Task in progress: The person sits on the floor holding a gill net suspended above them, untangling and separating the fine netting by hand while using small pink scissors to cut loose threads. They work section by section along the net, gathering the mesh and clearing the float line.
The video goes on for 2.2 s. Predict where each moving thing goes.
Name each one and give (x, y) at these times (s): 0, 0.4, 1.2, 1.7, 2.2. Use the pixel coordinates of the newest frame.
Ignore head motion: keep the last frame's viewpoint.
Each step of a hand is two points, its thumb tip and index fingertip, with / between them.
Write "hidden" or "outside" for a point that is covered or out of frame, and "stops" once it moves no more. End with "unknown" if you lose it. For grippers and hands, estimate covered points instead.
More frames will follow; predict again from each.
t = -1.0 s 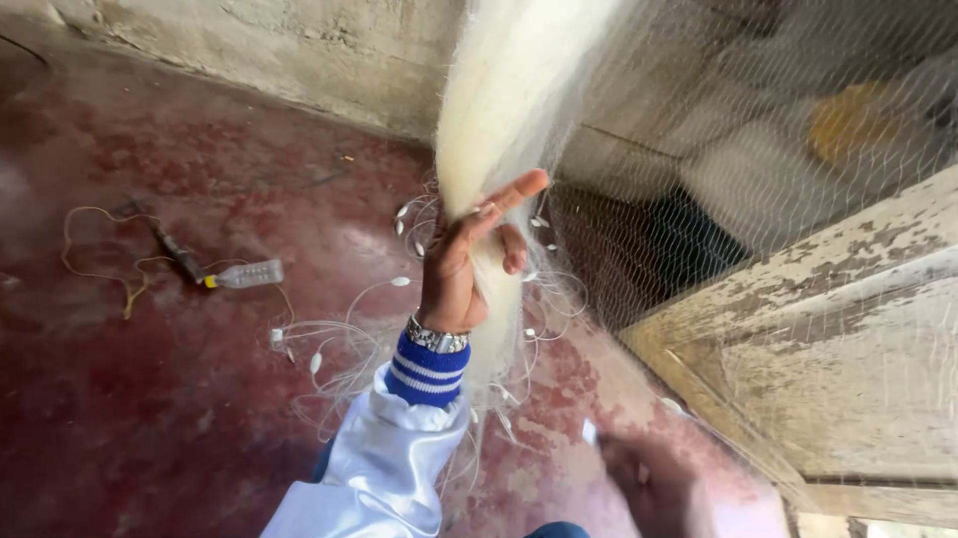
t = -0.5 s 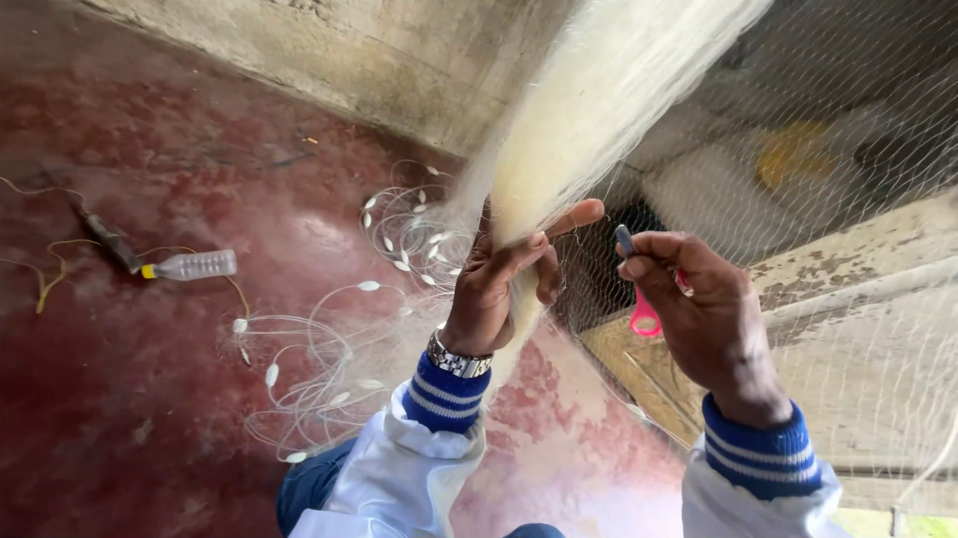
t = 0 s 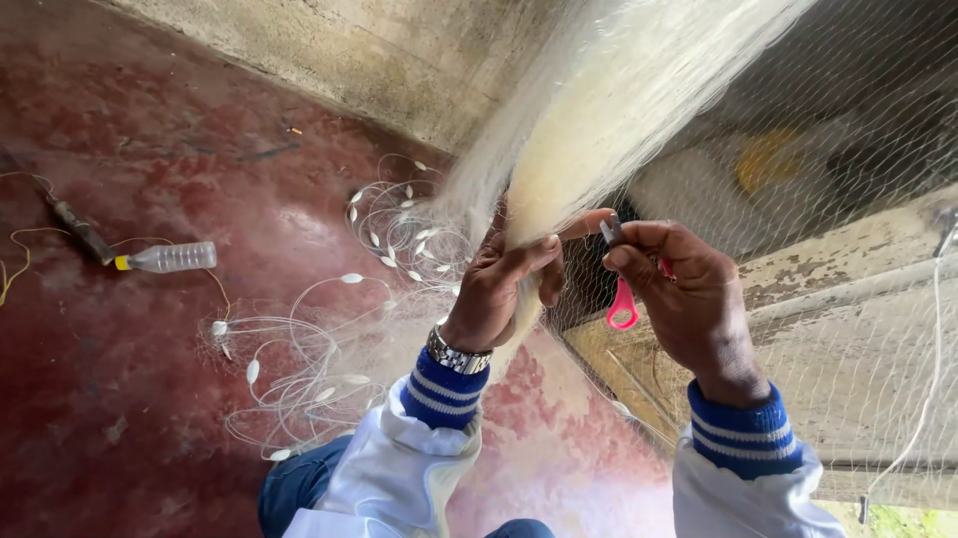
white gill net: (566, 157) (555, 158) (535, 146) (549, 153) (534, 151)
small pink scissors: (624, 275) (635, 274) (603, 268) (605, 267) (615, 449)
left hand: (544, 245)/(578, 199) (542, 235)/(573, 189) (521, 228)/(557, 197) (538, 241)/(562, 210) (529, 220)/(532, 182)
right hand: (615, 253)/(615, 240) (622, 250)/(614, 243) (594, 253)/(596, 239) (595, 247)/(591, 240) (593, 427)/(582, 405)

